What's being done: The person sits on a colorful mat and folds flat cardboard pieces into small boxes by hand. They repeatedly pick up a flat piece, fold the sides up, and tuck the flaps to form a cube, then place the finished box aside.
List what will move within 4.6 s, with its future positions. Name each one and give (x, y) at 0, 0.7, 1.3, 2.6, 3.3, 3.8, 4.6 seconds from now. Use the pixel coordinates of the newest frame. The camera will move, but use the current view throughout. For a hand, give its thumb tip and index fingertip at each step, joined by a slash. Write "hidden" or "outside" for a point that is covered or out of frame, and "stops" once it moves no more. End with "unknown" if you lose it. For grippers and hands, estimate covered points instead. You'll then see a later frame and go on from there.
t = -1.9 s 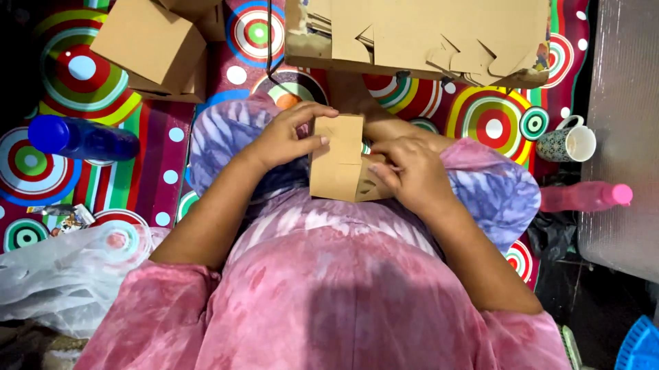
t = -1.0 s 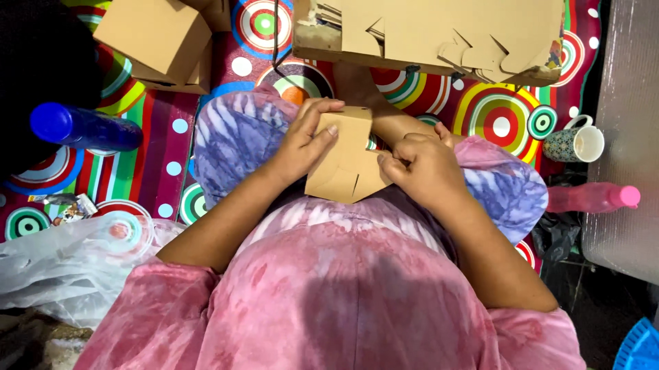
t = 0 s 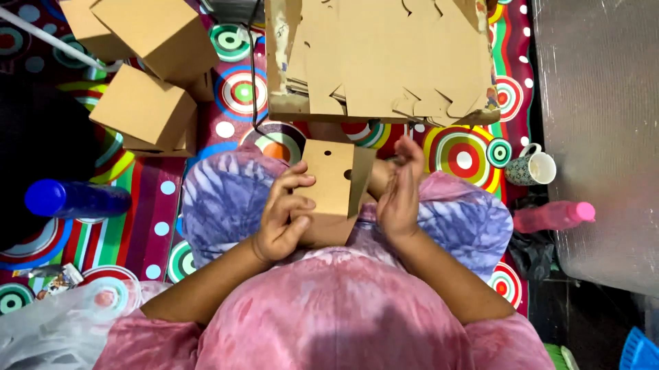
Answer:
small brown cardboard box: (335, 190) (349, 242) (348, 247) (332, 278) (328, 245) (320, 230) (327, 228)
left hand: (307, 222)/(316, 206) (319, 285)/(330, 234) (313, 286)/(324, 243) (310, 268)/(317, 218) (294, 201)/(305, 187) (291, 183)/(297, 175) (299, 178)/(306, 171)
right hand: (409, 172)/(401, 142) (403, 250)/(386, 197) (424, 230)/(376, 217) (396, 228)/(348, 204) (345, 217)/(354, 199) (357, 191)/(354, 181) (358, 202)/(353, 189)

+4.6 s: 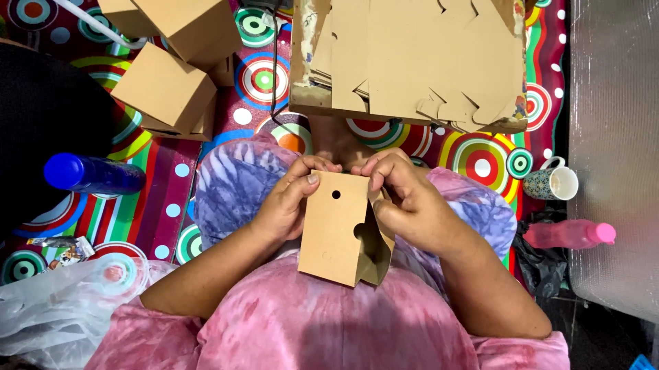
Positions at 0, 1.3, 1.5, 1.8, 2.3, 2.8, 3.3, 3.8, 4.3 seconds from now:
small brown cardboard box: (342, 228) (338, 207) (341, 206) (333, 195) (350, 162) (219, 127) (130, 87) stops
die-cut brown cardboard box blank: (424, 57) (424, 57) (424, 57) (424, 57) (424, 57) (424, 57) (424, 57) (424, 57) (443, 53)
left hand: (317, 175)/(324, 168) (331, 177)/(334, 148) (326, 177)/(333, 146) (299, 156)/(319, 155) (301, 190)/(301, 131) (187, 160)/(179, 140) (120, 127)/(103, 117) (391, 133)/(406, 96) (389, 109)/(391, 98)
right hand: (376, 205)/(373, 191) (374, 161)/(358, 125) (395, 170)/(379, 124) (391, 161)/(393, 123) (391, 167)/(411, 133) (391, 154)/(386, 131) (361, 173)/(358, 164) (513, 138)/(513, 132) (497, 130)/(497, 124)

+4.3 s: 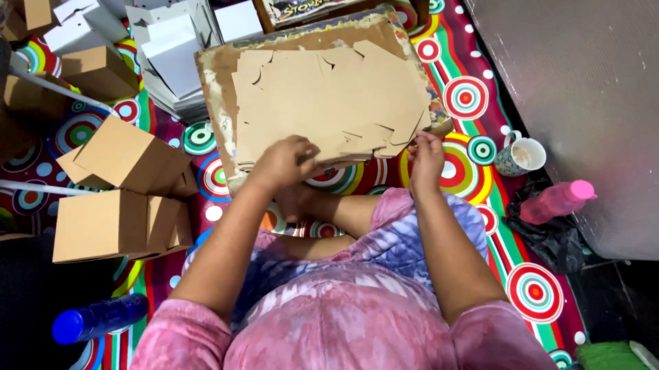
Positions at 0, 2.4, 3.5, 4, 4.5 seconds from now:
die-cut brown cardboard box blank: (335, 101) hidden hidden hidden (277, 122)

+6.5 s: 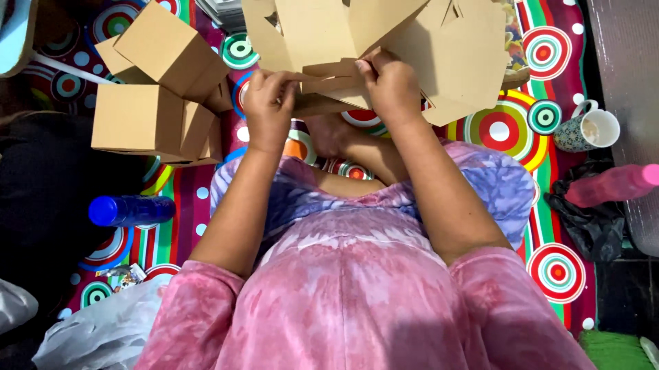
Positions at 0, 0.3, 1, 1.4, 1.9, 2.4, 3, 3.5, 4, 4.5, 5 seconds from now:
die-cut brown cardboard box blank: (332, 41) (334, 37) (339, 33) (341, 23) (327, 79) (302, 73) (330, 94) (338, 66) (342, 41) stops
left hand: (292, 83)/(297, 78) (309, 79)/(309, 69) (324, 76)/(332, 62) (311, 84)/(294, 63) (259, 81)/(278, 71) (267, 108)/(261, 98) (313, 160)/(321, 147) (322, 111)/(320, 115) (350, 78)/(353, 65) (348, 91)/(358, 79) (352, 85)/(358, 86)
right hand: (361, 62)/(364, 66) (355, 70)/(361, 71) (352, 76)/(354, 71) (335, 85)/(344, 70) (382, 74)/(377, 75) (335, 141)/(322, 125) (362, 144)/(377, 128) (377, 137)/(388, 127) (400, 89)/(406, 83) (394, 89)/(374, 70) (382, 86)/(371, 70)

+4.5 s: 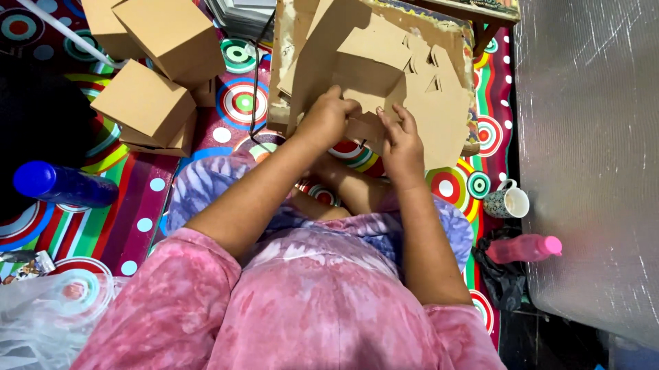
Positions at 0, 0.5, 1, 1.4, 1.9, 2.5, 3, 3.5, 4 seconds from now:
die-cut brown cardboard box blank: (355, 78) (353, 81) (354, 79) (340, 74) (342, 76) (347, 75) (352, 75) (350, 68) (354, 68)
left hand: (345, 120)/(356, 112) (349, 116)/(353, 118) (350, 113)/(359, 105) (294, 117)/(295, 114) (303, 122)/(297, 118) (310, 107)/(309, 97) (334, 105)/(329, 99) stops
right hand: (390, 129)/(378, 109) (381, 124)/(374, 108) (363, 133)/(365, 114) (362, 130)/(364, 114) (354, 122)/(356, 127) (360, 115)/(368, 117) (367, 117)/(372, 116) (370, 119)/(365, 112) (379, 113)/(379, 112)

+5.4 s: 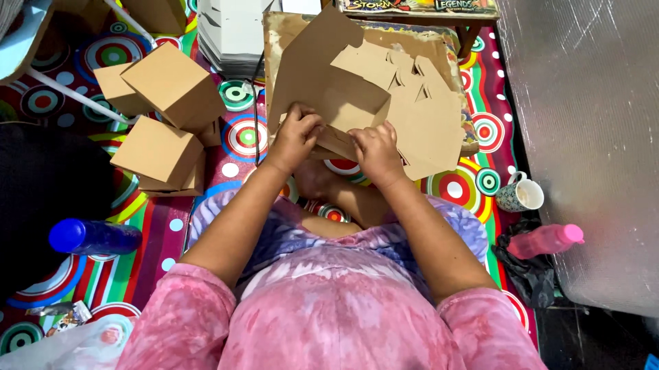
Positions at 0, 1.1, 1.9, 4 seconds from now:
die-cut brown cardboard box blank: (335, 95) (349, 96) (359, 113) (346, 184)
left hand: (321, 127)/(320, 123) (329, 135)/(342, 119) (352, 162)/(345, 139) (339, 211)/(328, 173)
right hand: (354, 141)/(349, 133) (354, 140)/(353, 136) (388, 122)/(386, 123) (319, 225)/(255, 203)

